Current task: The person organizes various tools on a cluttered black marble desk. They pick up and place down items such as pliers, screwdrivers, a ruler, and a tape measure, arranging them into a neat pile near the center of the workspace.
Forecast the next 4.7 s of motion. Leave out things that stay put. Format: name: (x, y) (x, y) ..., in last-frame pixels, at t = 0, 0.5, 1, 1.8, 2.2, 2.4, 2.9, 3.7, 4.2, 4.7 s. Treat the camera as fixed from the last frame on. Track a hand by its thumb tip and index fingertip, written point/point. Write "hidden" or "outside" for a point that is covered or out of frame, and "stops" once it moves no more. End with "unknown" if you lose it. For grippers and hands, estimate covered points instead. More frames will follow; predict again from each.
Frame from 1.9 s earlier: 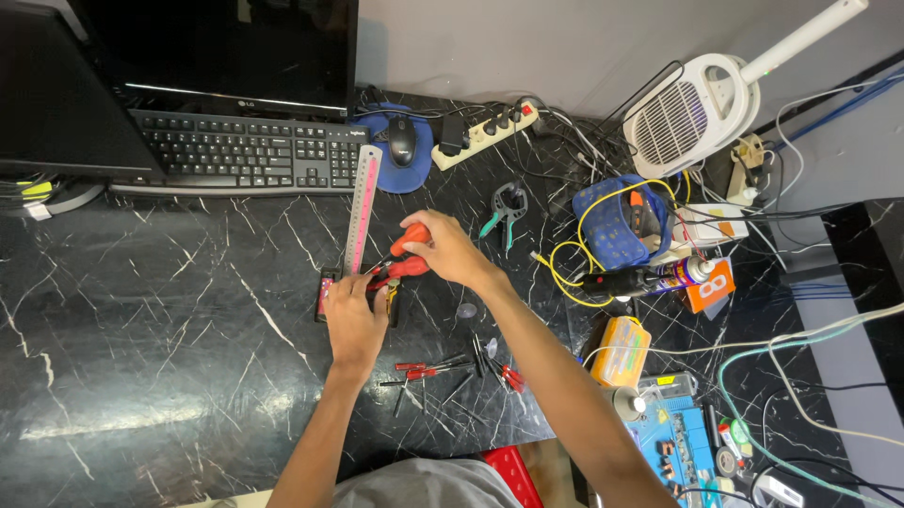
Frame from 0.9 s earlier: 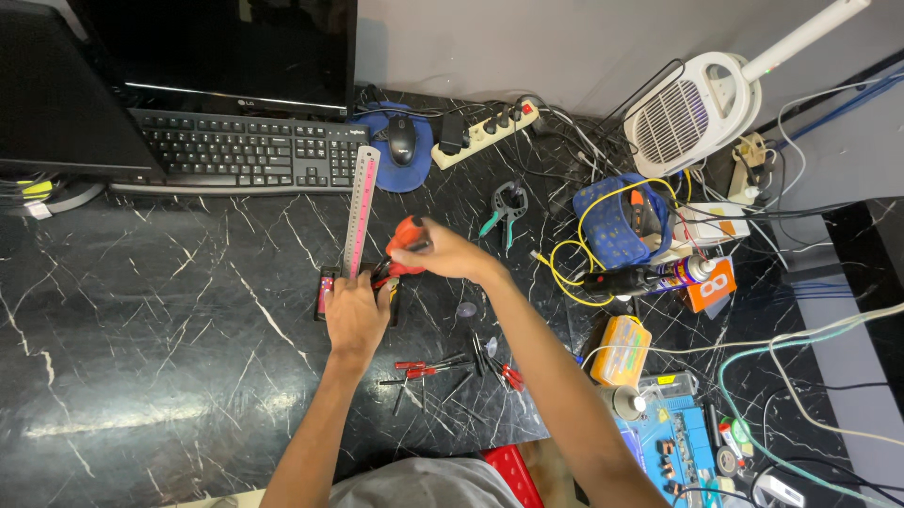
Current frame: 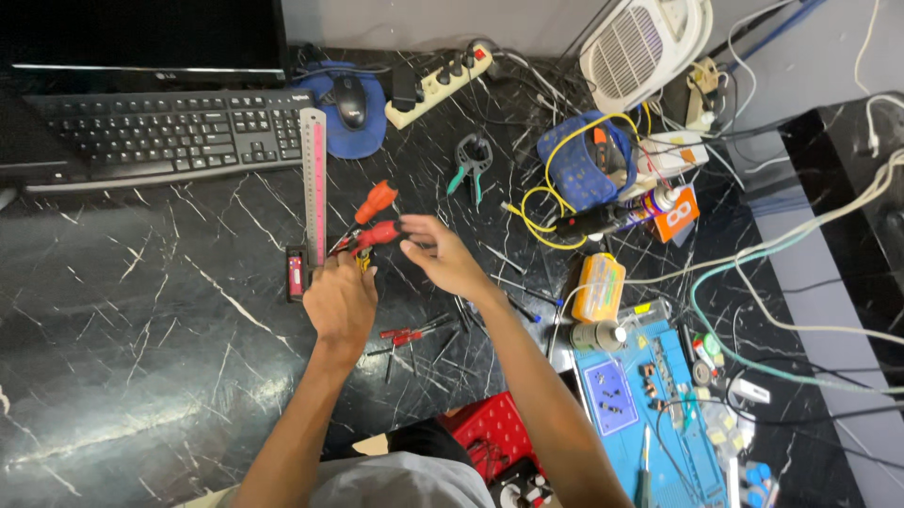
clear round suction cup: (476, 301) (476, 301) (476, 301) (484, 291) (464, 282) (456, 277) stops
left hand: (373, 276)/(349, 270) (446, 324)/(440, 291) (440, 278)/(454, 261) (449, 287)/(456, 278) (434, 270)/(439, 261) (430, 279)/(432, 260) (436, 308)/(438, 290) (539, 424)/(546, 403) outside outside
right hand: (398, 247)/(402, 217) (488, 315)/(504, 291) (479, 330)/(487, 318) (478, 293)/(483, 296) (459, 284)/(469, 282) (453, 280)/(460, 275) (460, 294)/(468, 288) (553, 434)/(563, 403) outside (627, 482)/(642, 487)

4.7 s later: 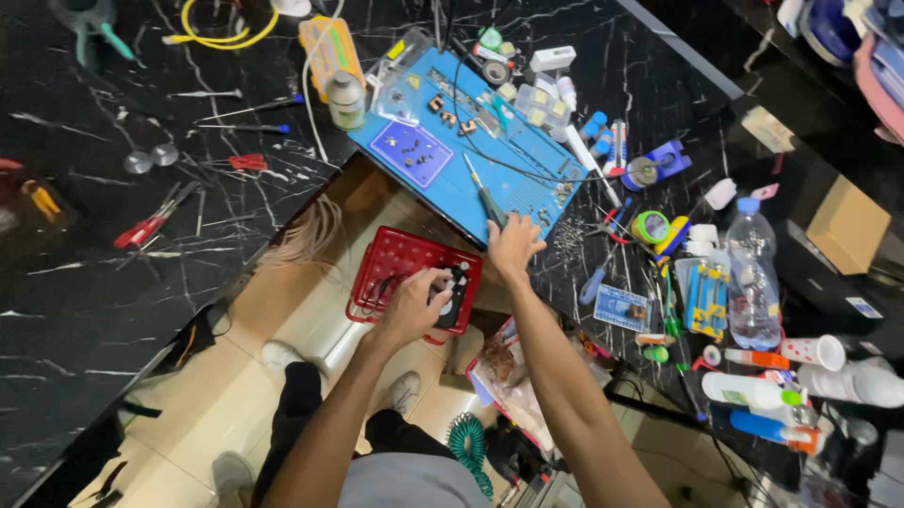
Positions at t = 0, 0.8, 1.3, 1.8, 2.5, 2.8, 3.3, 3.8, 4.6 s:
dark green-handled screwdriver: (490, 206) (209, 195) (41, 138) outside outside outside outside outside outside
left hand: (448, 292)/(452, 275) (132, 211)/(129, 210) (17, 199)/(23, 202) outside (9, 219)/outside (10, 217)/outside (6, 214)/outside (5, 210)/outside (109, 185)/(92, 193)
right hand: (489, 222)/(507, 217) (224, 202)/(223, 179) (27, 143)/(11, 110) outside outside outside outside outside outside/(20, 132)

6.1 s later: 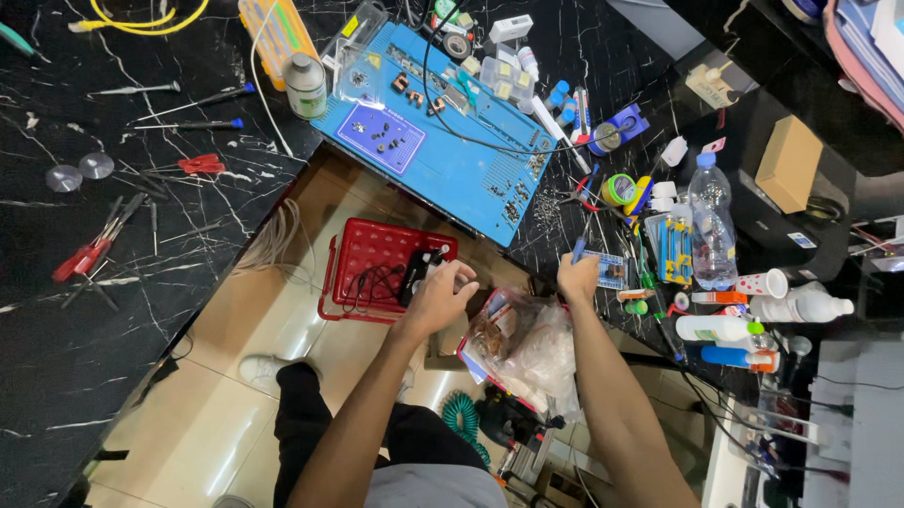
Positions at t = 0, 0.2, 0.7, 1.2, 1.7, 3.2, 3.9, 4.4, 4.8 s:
long blue-handled screwdriver: (578, 251) (572, 261) (582, 268) (570, 288) (493, 253) outside outside outside outside
left hand: (473, 288)/(473, 278) (486, 289)/(485, 281) (504, 296)/(504, 288) (502, 289)/(501, 282) (452, 194)/(440, 192) outside outside (65, 207)/(34, 204) (352, 241)/(350, 221)
right hand: (569, 252)/(584, 257) (564, 260)/(575, 268) (590, 261)/(575, 270) (572, 285)/(563, 293) (506, 259)/(494, 257) outside outside outside (339, 225)/(343, 198)

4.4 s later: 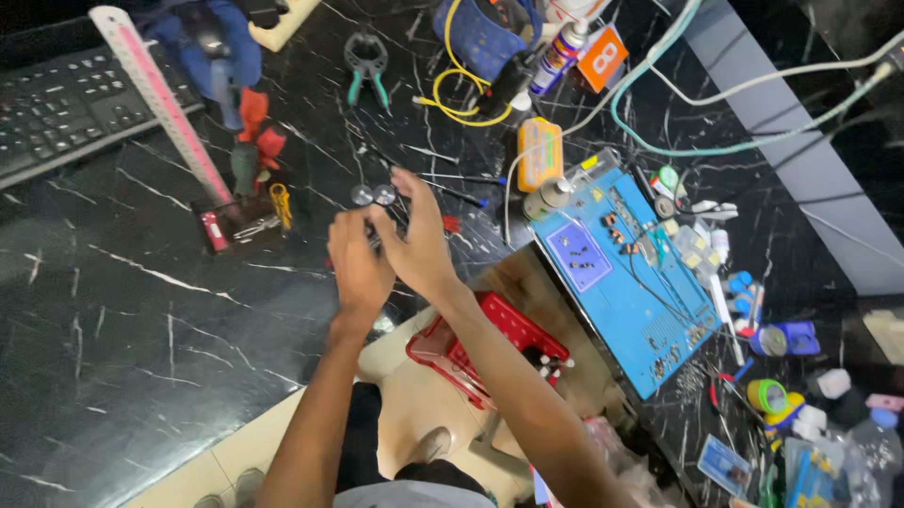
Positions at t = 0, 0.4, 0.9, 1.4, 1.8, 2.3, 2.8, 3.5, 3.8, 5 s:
dark green-handled screwdriver: (244, 167) (244, 167) (244, 167) (244, 167) (244, 167) (244, 167) (244, 167) (244, 167) (244, 167) (222, 159)
small red-handled pliers: (718, 384) (718, 384) (718, 384) (722, 381) (721, 394) (571, 301) (411, 226) (320, 186) (304, 171) (283, 167)
left hand: (390, 226)/(376, 217) (541, 332)/(547, 315) (589, 395)/(591, 377) (563, 384)/(566, 368) (572, 374)/(573, 359) (564, 275)/(559, 246) (404, 205)/(408, 191) (330, 186)/(313, 170) (257, 198)/(199, 169) (250, 166)/(236, 146)
right hand: (375, 207)/(395, 167) (544, 317)/(556, 297) (697, 405)/(709, 395) (715, 394)/(715, 391) (716, 395)/(718, 392) (566, 308)/(561, 303) (410, 234)/(410, 214) (328, 201)/(320, 189) (313, 167)/(311, 154) (297, 172)/(298, 162)

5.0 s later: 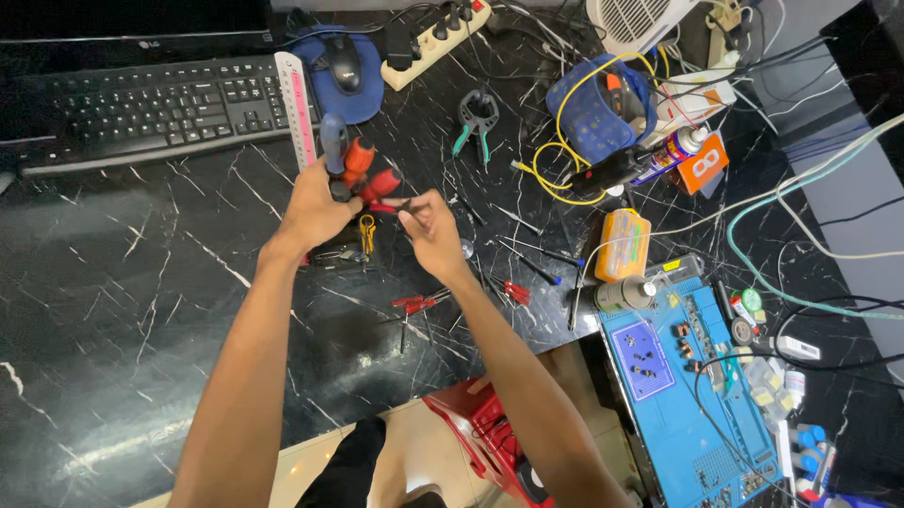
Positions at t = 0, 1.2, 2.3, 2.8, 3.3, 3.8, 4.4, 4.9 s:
steel ruler with pink stripe: (298, 113) (298, 113) (309, 126) (314, 129) (318, 128) (315, 136) (340, 132) (343, 132)
orange-handled screwdriver: (357, 161) (357, 161) (374, 168) (376, 167) (383, 205) (389, 193) (391, 205) (388, 218)
large red-handled screwdriver: (380, 185) hidden (381, 183) (381, 182) (380, 227) (379, 223) (375, 232) (372, 238)
dark green-handled screwdriver: (339, 188) (334, 203) (340, 208) stops
long blue-handled screwdriver: (333, 143) (333, 143) (362, 134) (362, 138) (372, 171) (382, 149) (396, 163) (397, 181)
small red-handled pliers: (390, 207) (357, 209) hidden hidden hidden (361, 188) (360, 182) (365, 197)
left hand: (362, 200)/(355, 179) (347, 224)/(330, 188) (359, 226)/(336, 201) (358, 229)/(343, 209) (341, 233)/(329, 210) (358, 235)/(285, 199) (356, 235)/(304, 183) (356, 236)/(319, 211)
right hand: (398, 212)/(402, 204) (367, 210)/(380, 196) (384, 176)/(382, 160) (379, 182)/(360, 174) (370, 213)/(358, 194) (385, 196)/(374, 184) (370, 180)/(357, 171) (358, 214)/(344, 202)

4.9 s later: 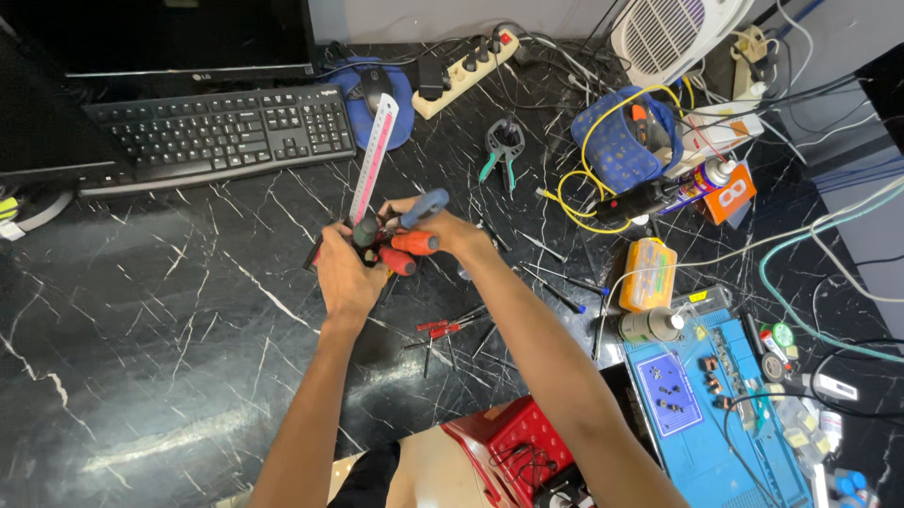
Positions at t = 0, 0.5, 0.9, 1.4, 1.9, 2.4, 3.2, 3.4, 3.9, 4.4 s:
black tool holder: (356, 257) (362, 266) (365, 269) (364, 268) (361, 264) (356, 263) (359, 258) (357, 263) (366, 263) (381, 249)
steel ruler with pink stripe: (373, 159) (373, 162) (371, 160) (366, 164) (393, 188) (392, 193) (369, 166) (369, 178) (379, 167) (348, 160)
orange-handled screwdriver: (414, 243) (415, 237) (416, 234) (414, 240) (416, 243) (422, 247) (416, 224) (421, 235) (421, 238) (422, 199)
large red-handled screwdriver: (397, 261) (399, 258) (399, 256) (398, 259) (400, 259) (404, 264) (406, 246) (406, 255) (402, 258) (413, 225)
dark green-handled screwdriver: (366, 233) (369, 232) (374, 229) (377, 226) (379, 232) (383, 237) (366, 233) (370, 236) (374, 237) (383, 220)
long blue-handled screwdriver: (424, 207) (423, 202) (424, 201) (422, 206) (427, 208) (433, 216) (423, 190) (432, 204) (430, 207) (420, 166)
small red-handled pliers: (391, 222) hidden hidden hidden hidden (404, 218) (397, 202) (394, 207) (391, 209) (371, 194)
left hand: (382, 259)/(347, 234) (368, 261)/(354, 238) (375, 255)/(366, 229) (372, 246)/(367, 231) (364, 231)/(372, 211) (365, 237)/(367, 217) (352, 227)/(358, 205) (330, 244)/(332, 207) (367, 266)/(368, 232) (381, 246)/(368, 232)
right hand: (384, 237)/(371, 226) (410, 238)/(411, 243) (400, 226)/(395, 224) (404, 235)/(400, 227) (397, 241)/(386, 204) (398, 260)/(414, 219) (370, 255)/(388, 227) (383, 266)/(401, 240) (365, 269)/(402, 244) (379, 248)/(396, 224)

